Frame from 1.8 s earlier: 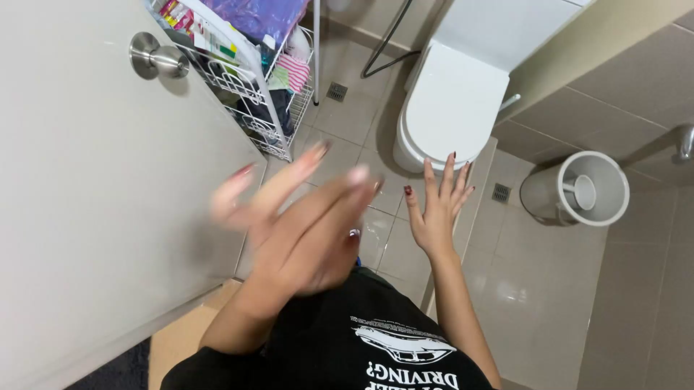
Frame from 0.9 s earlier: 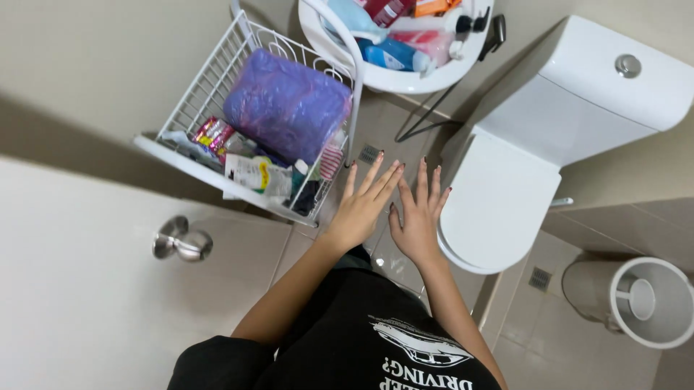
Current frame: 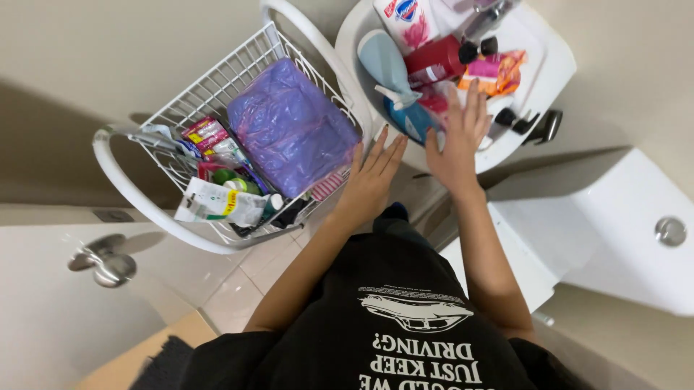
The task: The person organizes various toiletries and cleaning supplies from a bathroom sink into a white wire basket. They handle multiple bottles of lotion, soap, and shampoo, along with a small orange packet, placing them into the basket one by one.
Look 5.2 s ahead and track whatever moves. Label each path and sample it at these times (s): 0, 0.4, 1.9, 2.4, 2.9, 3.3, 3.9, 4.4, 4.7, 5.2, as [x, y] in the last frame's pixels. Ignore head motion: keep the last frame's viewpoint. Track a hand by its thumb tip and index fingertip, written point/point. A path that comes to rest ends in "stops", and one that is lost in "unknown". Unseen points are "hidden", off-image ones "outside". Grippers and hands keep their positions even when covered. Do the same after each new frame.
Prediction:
white Safeguard bottle with blue pump: [408, 18] [408, 18] [399, 17] outside [323, 47] [278, 100] [284, 115] [248, 88] [231, 82] [217, 93]
left hand: [379, 181]/[401, 140] [404, 162]/[425, 115] [449, 122]/[453, 97] [411, 94]/[407, 60] [363, 92]/[280, 63] [312, 129]/[256, 119] [299, 133]/[258, 117] [264, 108]/[219, 93] [248, 98]/[211, 85] [227, 101]/[211, 92]
right hand: [433, 134]/[451, 86] [473, 63]/[506, 16] [387, 22]/outside outside [358, 34]/outside [245, 36]/[223, 9] [244, 28]/[207, 10] [265, 50]/[257, 37] [245, 42]/[237, 37] [220, 60]/[217, 53]

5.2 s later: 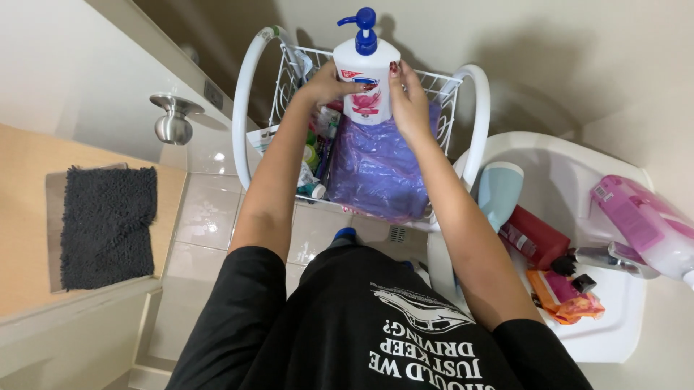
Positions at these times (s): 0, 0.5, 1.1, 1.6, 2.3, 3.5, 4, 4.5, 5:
white Safeguard bottle with blue pump: [365, 79] [381, 82] [363, 95] [360, 95] [428, 88] [419, 106] stops
red bottle with black pump: [535, 237] [535, 237] [535, 237] [535, 237] [535, 237] [535, 237] [535, 237] [556, 251] [557, 276]
left hand: [365, 91]/[362, 71] [379, 102]/[369, 59] [378, 117]/[331, 76] [392, 108]/[330, 82] [445, 111]/[401, 66] [414, 161]/[422, 148] [526, 288]/[555, 276] [518, 289]/[539, 253] [526, 303]/[537, 247]
right hand: [394, 70]/[398, 59] [383, 107]/[420, 73] [366, 129]/[400, 98] [379, 162]/[413, 131] [383, 213]/[406, 184] [457, 242]/[443, 242] [580, 293]/[609, 283] [574, 285]/[589, 277] [646, 302]/[662, 293]

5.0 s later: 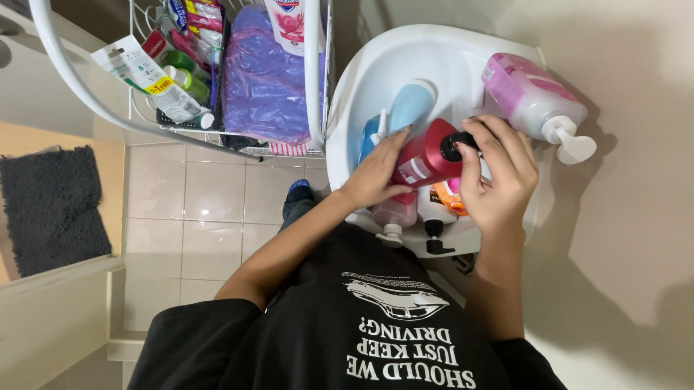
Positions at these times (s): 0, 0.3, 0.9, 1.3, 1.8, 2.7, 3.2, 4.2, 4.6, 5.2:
red bottle with black pump: [427, 156] [415, 154] [323, 136] [257, 95] [240, 35] [244, 5] [254, 5] [237, 7] [241, 26] [241, 26]
left hand: [410, 193]/[407, 129] [414, 204]/[400, 120] [319, 186]/[287, 110] [266, 120]/[205, 80] [242, 53]/[192, 12] [255, 14]/outside [262, 19]/outside [247, 31]/outside [246, 47]/[187, 4] [250, 61]/[201, 13]
right hand: [468, 142]/[471, 123] [429, 127]/[447, 120] [277, 71]/[306, 42] [210, 47]/[224, 12] [216, 72]/[237, 14] [242, 54]/[264, 10] [238, 54]/[260, 14] [233, 82]/[255, 40] [238, 100]/[257, 56] [293, 152]/[285, 124]

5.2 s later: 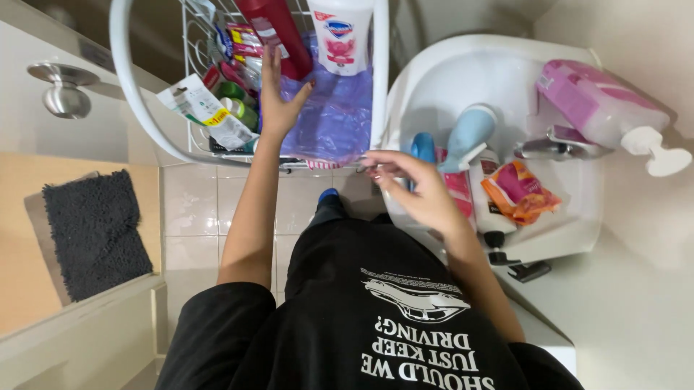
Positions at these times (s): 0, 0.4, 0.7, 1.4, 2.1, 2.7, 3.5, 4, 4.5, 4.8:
slim pale pink pump bottle: [458, 190] [458, 190] [458, 190] [458, 190] [476, 159] [472, 159] [488, 119] [320, 65] [327, 65] [335, 66]
left hand: [309, 87]/[264, 46] [392, 176]/[397, 163] [440, 239]/[459, 216] [446, 232]/[462, 211] [408, 180]/[415, 163] [424, 182]/[435, 174] [263, 38]/[226, 15] [268, 50]/[239, 31] [351, 97]/[310, 67] [354, 94]/[319, 73]
right hand: [378, 181]/[369, 154] [467, 199]/[458, 192] [475, 236]/[462, 214] [454, 261]/[455, 222] [489, 160]/[518, 142] [487, 156]/[503, 149] [589, 73]/[561, 91] [311, 0]/outside [295, 31]/[316, 14] [316, 33]/[330, 24]

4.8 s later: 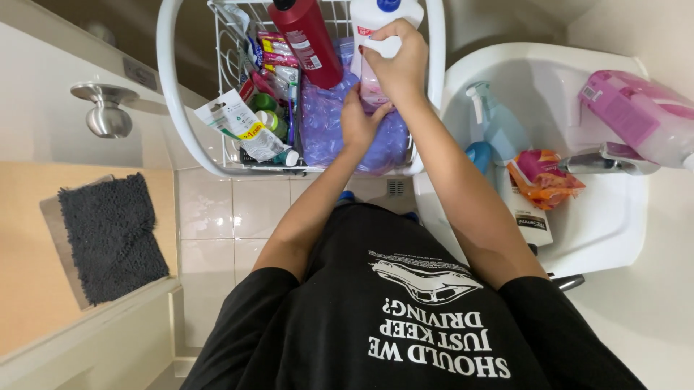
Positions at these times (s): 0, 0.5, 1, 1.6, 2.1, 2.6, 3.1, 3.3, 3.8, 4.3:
slim pale pink pump bottle: [375, 78] [387, 77] [396, 75] stops
large bright pink floral pump bottle: [640, 114] [640, 114] [640, 114] [640, 114] [648, 121] outside [556, 112] [450, 114] [373, 121] [390, 114]
left hand: [392, 106]/[355, 83] [391, 105]/[357, 69] [392, 102]/[354, 62] [591, 155]/[624, 131] [557, 187]/[584, 169] [522, 207]/[546, 190] [506, 205]/[477, 129] [429, 198]/[391, 128] [367, 157]/[347, 111] [383, 149]/[374, 109]
right hand: [365, 48]/[380, 40] [385, 65]/[423, 5] [575, 159]/[621, 150] [646, 179]/outside [648, 159]/outside outside [646, 149]/[657, 70] [462, 161]/[479, 86] [366, 162]/[366, 105] [392, 148]/[387, 96]

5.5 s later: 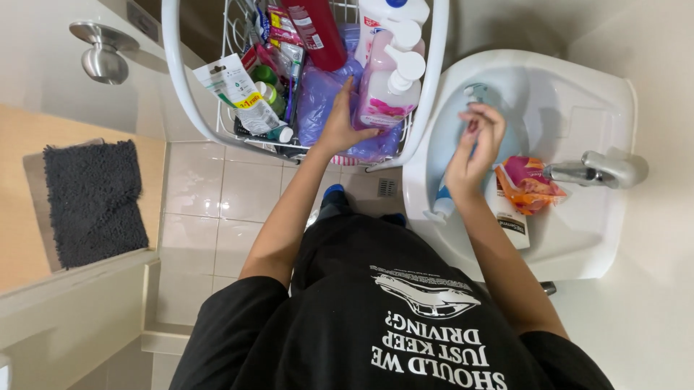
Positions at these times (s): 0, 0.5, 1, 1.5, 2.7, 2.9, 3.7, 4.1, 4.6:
light blue pump bottle: [507, 130] [507, 130] [507, 130] [507, 130] [488, 114] [498, 106] [509, 132] stops
left hand: [378, 134]/[347, 76] [384, 126]/[353, 91] [373, 133]/[362, 95] [364, 130]/[363, 94] [369, 165]/[350, 132] [367, 170]/[350, 137] [449, 206]/[459, 185] [480, 215]/[477, 186] [485, 221]/[487, 193]
right hand: [471, 127]/[465, 115] [446, 107]/[414, 100] [450, 103]/[410, 97] [449, 93]/[415, 112] [471, 134]/[507, 109] [478, 123]/[518, 99] [485, 191]/[515, 162] [526, 229]/[555, 213] [530, 196]/[530, 191]

